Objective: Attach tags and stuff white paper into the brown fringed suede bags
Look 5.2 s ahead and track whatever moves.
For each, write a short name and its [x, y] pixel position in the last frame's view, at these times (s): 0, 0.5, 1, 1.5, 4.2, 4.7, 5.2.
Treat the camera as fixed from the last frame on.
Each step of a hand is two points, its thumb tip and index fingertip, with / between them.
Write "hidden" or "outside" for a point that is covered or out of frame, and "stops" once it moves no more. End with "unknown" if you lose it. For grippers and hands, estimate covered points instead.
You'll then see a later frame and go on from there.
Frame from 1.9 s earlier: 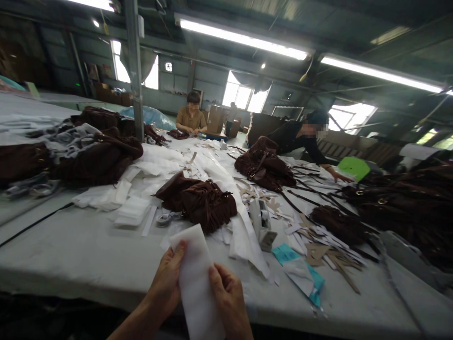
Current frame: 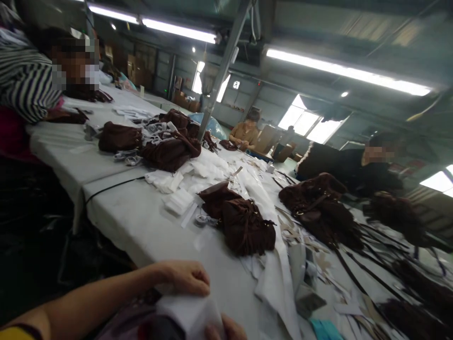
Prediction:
white wrapping sheet: [195, 318] [208, 314] [222, 309] [219, 305] hidden hidden outside
small white wrapping piece: hidden [184, 224] [182, 205] stops
left hand: [203, 297]/[197, 302] [197, 211]/[192, 219] [226, 279]/[224, 279] [216, 255]/[208, 260] unknown

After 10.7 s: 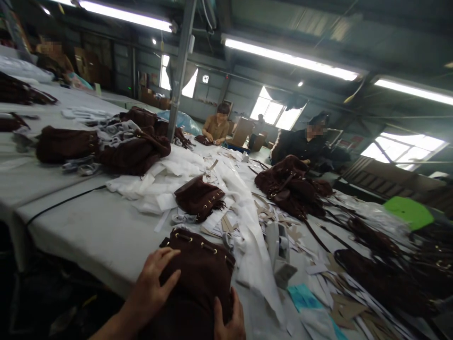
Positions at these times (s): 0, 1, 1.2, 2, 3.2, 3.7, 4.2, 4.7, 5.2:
brown fringed suede bag: [196, 281] [188, 285] [186, 286] [189, 276] [188, 281] [184, 282] [180, 282] [184, 287] [184, 288]

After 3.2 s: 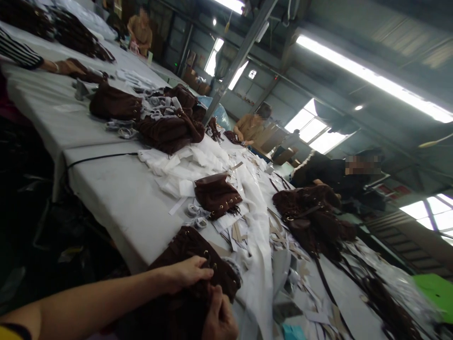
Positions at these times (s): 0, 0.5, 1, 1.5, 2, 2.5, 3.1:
left hand: [218, 272]/[214, 276] [214, 267]/[206, 276] [206, 283]/[203, 287] [211, 267]/[214, 272] [217, 264]/[213, 274] [214, 264]/[203, 269] [216, 250]/[211, 265]
right hand: [218, 285]/[214, 282] [220, 259]/[215, 264] [224, 256]/[218, 266] [229, 275]/[230, 268] [206, 270]/[192, 278] [211, 267]/[198, 267] [200, 265]/[185, 277]

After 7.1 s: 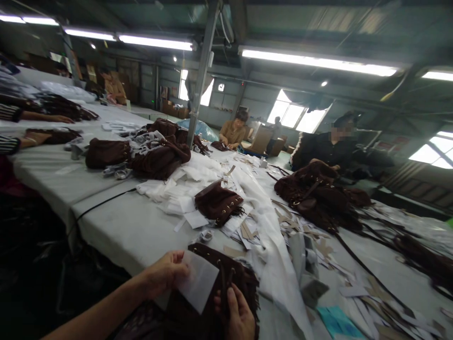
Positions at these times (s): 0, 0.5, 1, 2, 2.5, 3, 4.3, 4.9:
brown fringed suede bag: [216, 293] [212, 296] [209, 298] [208, 298] [207, 294] [206, 293] [206, 294] [209, 303]
small white wrapping piece: [197, 280] [208, 308] [218, 292] [216, 292] [211, 292] [207, 289] [207, 298] [209, 298]
left hand: [187, 273]/[194, 263] [201, 304]/[212, 295] [218, 293]/[221, 291] [220, 293]/[221, 300] [215, 286]/[214, 294] [211, 286]/[212, 285] [208, 277]/[212, 293] [216, 290]/[210, 308]
right hand: [231, 287]/[229, 282] [227, 285]/[228, 278] [218, 297]/[222, 289] [217, 302]/[214, 293] [219, 295]/[218, 290] [213, 277]/[208, 282] [215, 278]/[215, 293] [328, 290]/[321, 292]

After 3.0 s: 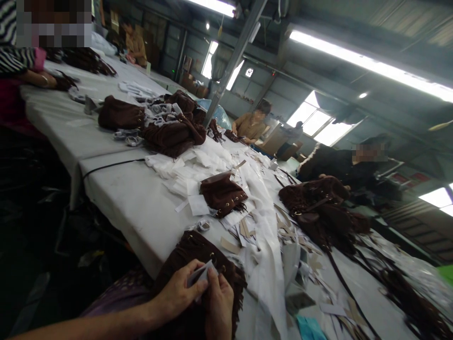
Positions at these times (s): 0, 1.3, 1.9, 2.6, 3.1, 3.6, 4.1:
brown fringed suede bag: [200, 280] [201, 281] [201, 290] [203, 283] [200, 286] [198, 291] [198, 282]
strip of clear tape: hidden hidden hidden [315, 302] [308, 307] [260, 292] [208, 277]
left hand: [209, 277]/[208, 275] [207, 268]/[206, 281] [211, 280]/[200, 293] [211, 280]/[202, 292] [209, 280]/[201, 292] [207, 279]/[204, 288] [204, 283]/[203, 287]
right hand: [210, 267]/[203, 269] [212, 268]/[208, 282] [322, 310]/[311, 307] [318, 299]/[314, 307] [310, 308]/[303, 314] unknown

